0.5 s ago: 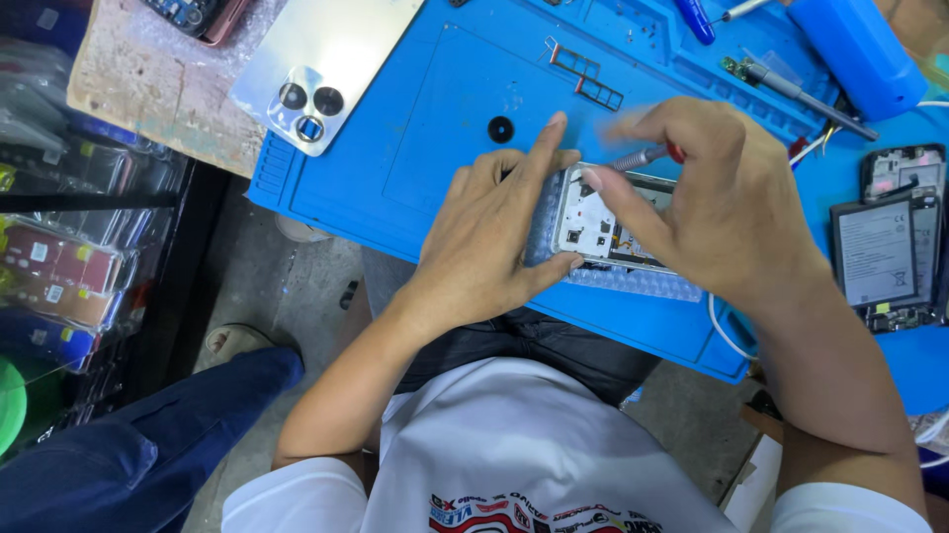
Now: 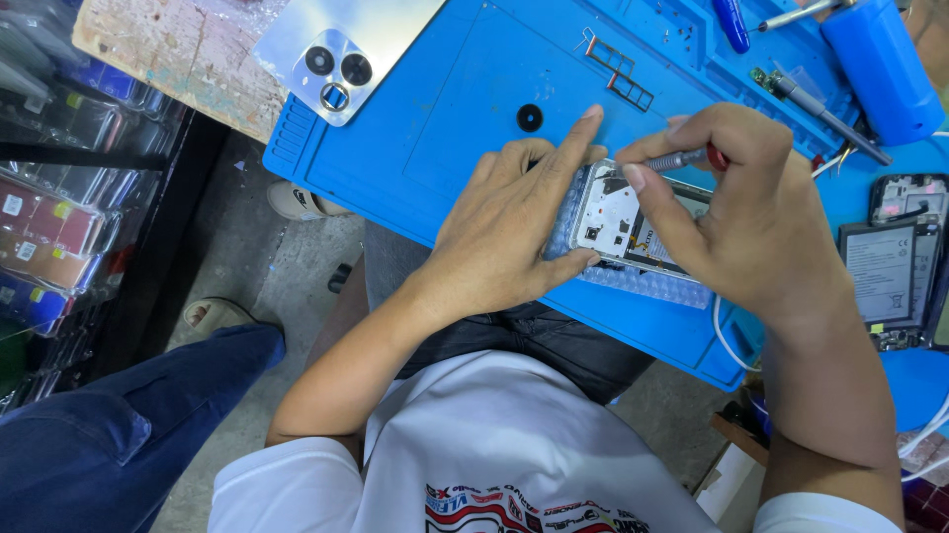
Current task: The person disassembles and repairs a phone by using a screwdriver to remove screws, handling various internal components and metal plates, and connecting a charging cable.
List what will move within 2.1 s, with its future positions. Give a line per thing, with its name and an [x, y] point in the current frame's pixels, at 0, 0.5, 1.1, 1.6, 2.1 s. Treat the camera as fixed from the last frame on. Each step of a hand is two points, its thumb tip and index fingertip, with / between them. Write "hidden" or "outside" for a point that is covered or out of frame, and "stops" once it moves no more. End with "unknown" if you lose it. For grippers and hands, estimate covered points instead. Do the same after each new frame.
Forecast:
silver precision screwdriver with red cap: [672, 160] [744, 112] [807, 87] [859, 66] [897, 127]
left hand: [589, 264]/[585, 104] [603, 271]/[611, 117] [667, 5]/outside outside [663, 18]/[646, 83]
right hand: [624, 172]/[701, 123] [698, 122]/[799, 75] [822, 58]/[914, 7] [819, 64]/[918, 8] [810, 123]/outside

